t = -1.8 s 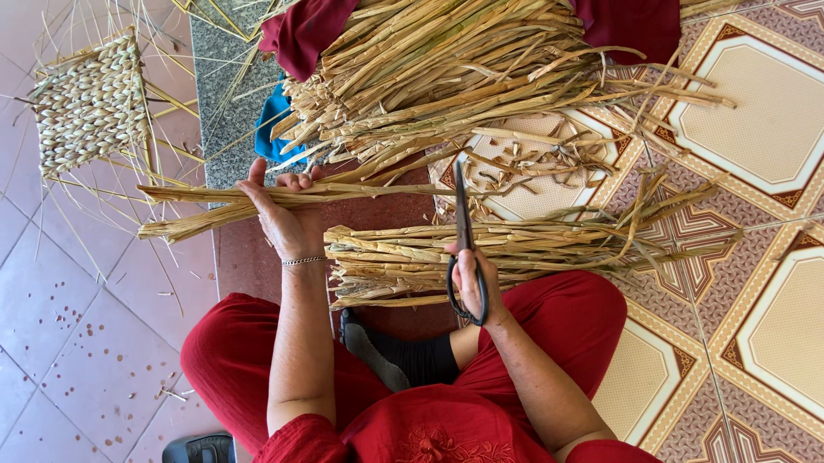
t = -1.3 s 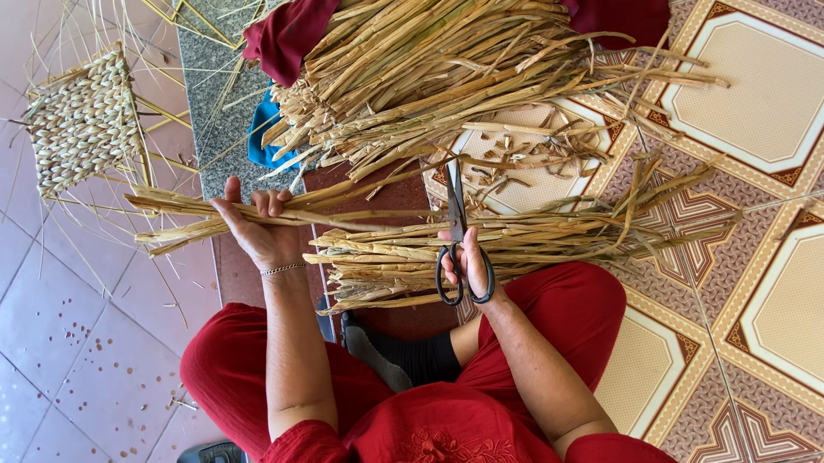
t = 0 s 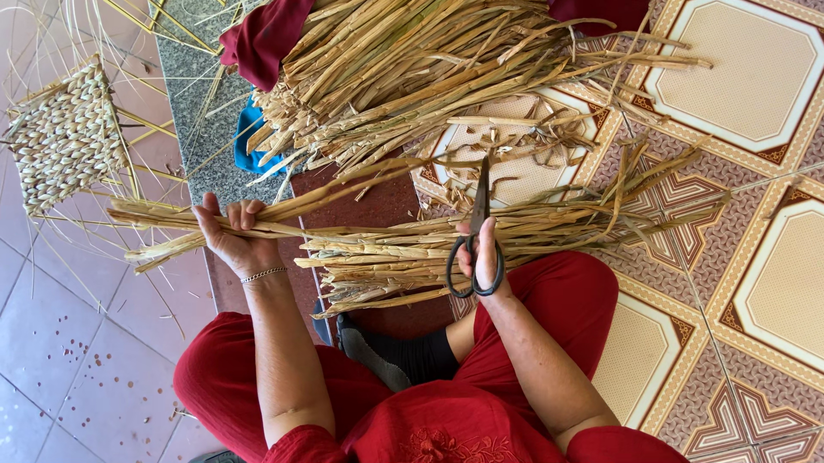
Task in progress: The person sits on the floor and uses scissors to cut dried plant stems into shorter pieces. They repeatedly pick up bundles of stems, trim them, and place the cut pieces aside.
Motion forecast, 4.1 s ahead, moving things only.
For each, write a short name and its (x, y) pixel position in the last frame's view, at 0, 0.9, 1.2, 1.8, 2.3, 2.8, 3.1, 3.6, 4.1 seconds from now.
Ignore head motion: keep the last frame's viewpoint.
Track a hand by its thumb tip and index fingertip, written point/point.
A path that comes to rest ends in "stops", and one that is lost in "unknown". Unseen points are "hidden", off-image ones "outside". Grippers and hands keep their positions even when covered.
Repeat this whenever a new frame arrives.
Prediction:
large black scissors: (478, 226) (463, 250) (467, 241) (484, 231) (499, 200) (511, 184) (499, 187) (498, 176) (490, 181)
handful of long dried stems: (257, 219) (254, 215) (250, 213) (238, 206) (224, 203) (217, 209) (209, 201) (198, 204) (192, 196)
left hand: (189, 213)/(209, 201) (170, 216)/(195, 198) (167, 211)/(192, 193) (152, 211)/(177, 191) (125, 203)/(151, 180) (120, 212)/(147, 192) (109, 204)/(139, 184) (87, 205)/(120, 185) (79, 198)/(111, 177)
right hand: (493, 223)/(456, 229) (485, 241)/(442, 248) (487, 230)/(446, 241) (499, 224)/(461, 231) (530, 188)/(478, 195) (535, 169)/(490, 183) (518, 172)/(480, 192) (515, 159)/(481, 181) (510, 164)/(474, 187)

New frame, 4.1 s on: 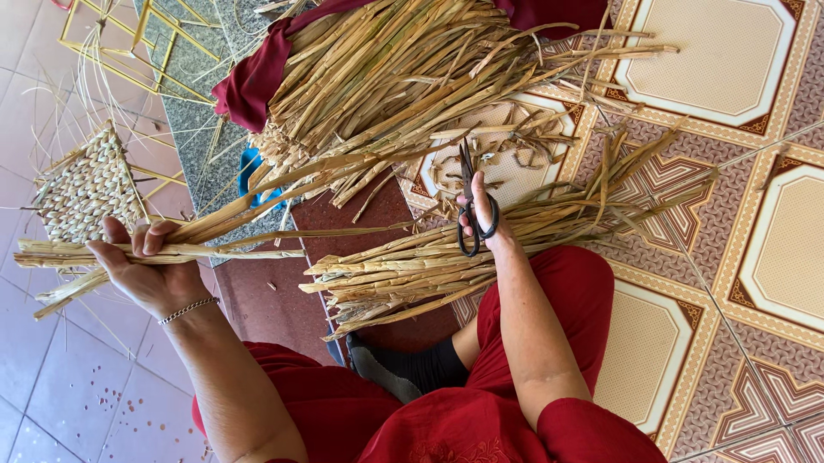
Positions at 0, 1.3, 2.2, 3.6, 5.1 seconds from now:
large black scissors: (470, 194) (587, 178) (644, 208) (503, 196) (465, 182)
handful of long dried stems: (185, 239) (198, 190) (408, 268) hidden hidden
left hand: (83, 252)/(109, 230) (129, 165)/(185, 145) (378, 265)/(389, 272) (434, 271)/(424, 228) (330, 142)/(315, 121)
right hand: (484, 175)/(458, 201) (618, 171)/(570, 172) (674, 206)/(649, 181) (500, 187)/(491, 188) (444, 194)/(452, 176)

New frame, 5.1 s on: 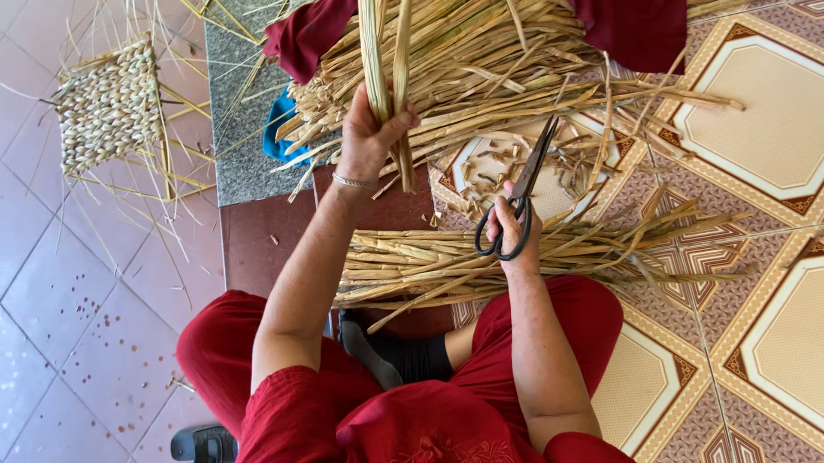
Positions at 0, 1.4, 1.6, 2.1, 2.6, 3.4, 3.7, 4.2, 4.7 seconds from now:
large black scissors: (521, 193) (537, 184) (533, 183) (470, 207) (469, 210) (475, 209) (484, 208) (464, 216) (464, 213)
small bunch of dried stems with curled tips: (386, 90) (416, 239) (419, 233) (415, 171) (419, 173) (419, 176) (424, 175) (426, 176) (428, 180)
left hand: (404, 120)/(395, 95) (470, 242)/(463, 219) (468, 231)/(465, 227) (423, 177)/(426, 185) (427, 179)/(430, 182) (430, 183)/(427, 178) (422, 179)/(424, 172) (426, 180)/(432, 181) (432, 182)/(436, 189)
right hand: (499, 200)/(507, 184) (498, 214)/(514, 178) (503, 212)/(513, 178) (477, 224)/(459, 202) (470, 227)/(460, 205) (472, 221)/(463, 211) (479, 228)/(466, 207) (463, 229)/(458, 206) (462, 225)/(459, 212)

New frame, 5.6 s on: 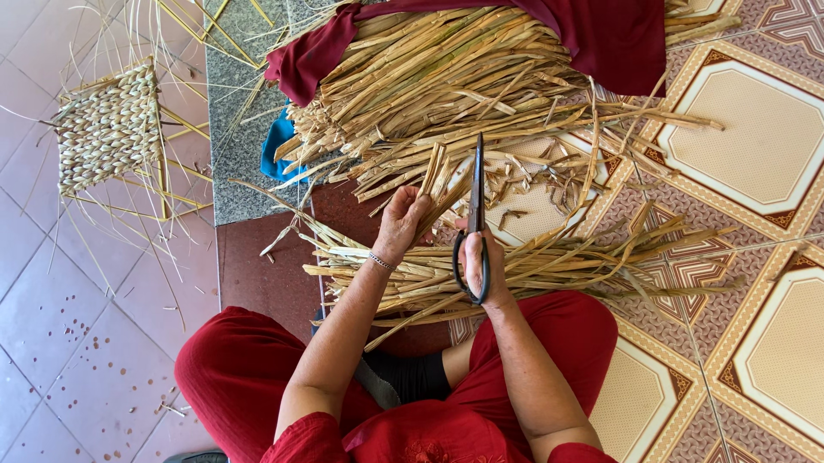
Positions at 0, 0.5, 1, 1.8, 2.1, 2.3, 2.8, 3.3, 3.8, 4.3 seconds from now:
large black scissors: (475, 224) (451, 229) (458, 227) (461, 224) (461, 226) (481, 221) (497, 215) (497, 209) (490, 207) (510, 216)
small bunch of dried stems with curled tips: (427, 195) (420, 192) (428, 201) (431, 201) (430, 202) (428, 203) (393, 250) (398, 245) (398, 255) (406, 243)
left hand: (424, 196)/(424, 197) (419, 194)/(420, 189) (428, 204)/(431, 195) (425, 204)/(431, 200) (424, 204)/(430, 201) (426, 204)/(429, 196) (443, 249)/(446, 219) (434, 252)/(430, 220) (433, 227)/(431, 216) (429, 222)/(425, 219)
right hand: (473, 236)/(456, 225) (449, 244)/(446, 231) (457, 238)/(454, 220) (461, 238)/(455, 219) (465, 236)/(454, 227) (480, 229)/(464, 221) (466, 224)/(477, 210) (470, 224)/(479, 207) (464, 230)/(472, 204) (481, 231)/(493, 214)

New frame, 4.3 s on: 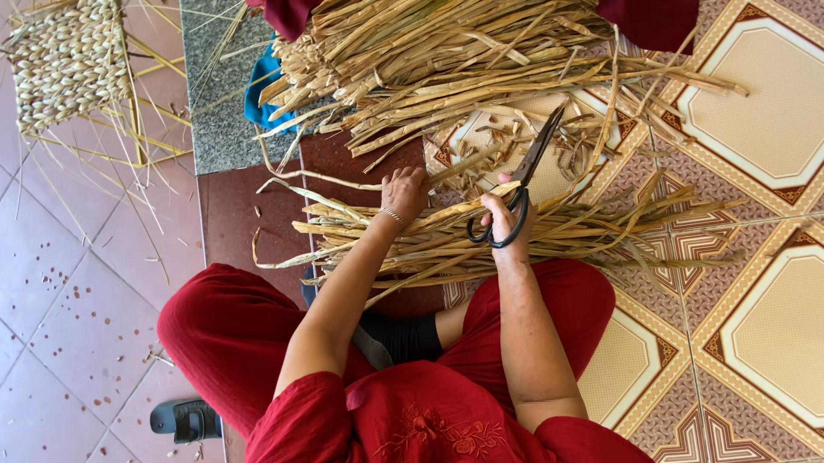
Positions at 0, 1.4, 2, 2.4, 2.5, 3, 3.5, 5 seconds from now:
large black scissors: (519, 181) (522, 169) (522, 174) (540, 178) (517, 179) (489, 193) (506, 189) (494, 181)
small bunch of dried stems with curled tips: (406, 206) (389, 203) (328, 192) (306, 187) (317, 181) (352, 188) (361, 197) (365, 202)
left hand: (430, 184)/(426, 180) (377, 193)/(397, 189) (206, 151)/(216, 143) (305, 142)/(312, 145) (332, 151)/(339, 152) (358, 166)/(364, 167) (370, 177)/(367, 190) (357, 190)/(375, 186)
right hand: (487, 197)/(500, 178) (489, 188)/(504, 163) (491, 189)/(503, 169) (518, 179)/(532, 161) (504, 193)/(504, 168) (506, 217)/(471, 180) (505, 207)/(492, 182) (511, 193)/(472, 181)

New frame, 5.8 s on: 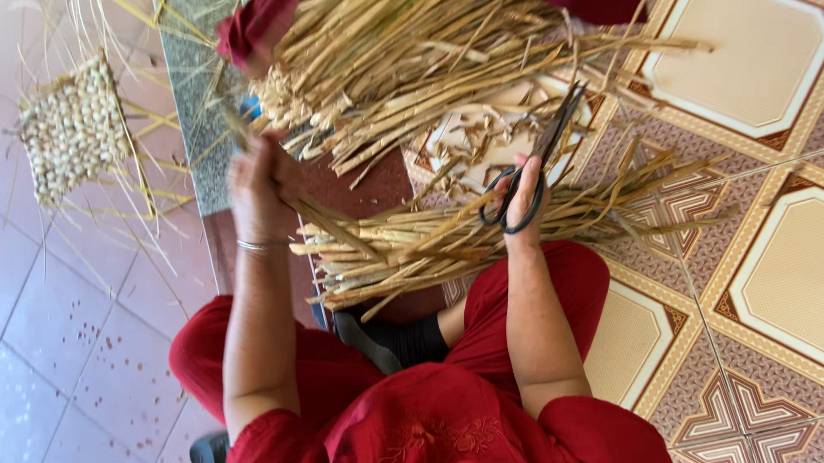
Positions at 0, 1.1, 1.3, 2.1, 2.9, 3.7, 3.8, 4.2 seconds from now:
large black scissors: (536, 162) (629, 217) (606, 203) (558, 183) (541, 170) (533, 163) (530, 162) (524, 160)
small bunch of dried stems with curled tips: (296, 203) (469, 230) hidden hidden hidden hidden hidden hidden
few long dried stems: hidden hidden hidden hidden (458, 105) (466, 113) (460, 114) (460, 122)
left hand: (256, 141)/(280, 140) (540, 213)/(539, 198) (538, 213)/(539, 192) (436, 218)/(430, 199) (378, 139)/(377, 128) (405, 175)/(402, 174) (412, 173)/(409, 172) (395, 174)/(392, 173)
right hand: (537, 166)/(512, 162) (663, 208)/(631, 204) (616, 197)/(601, 169) (569, 169)/(546, 171) (538, 156)/(524, 160) (519, 159)/(511, 162) (515, 160)/(510, 164) (507, 162)/(505, 161)

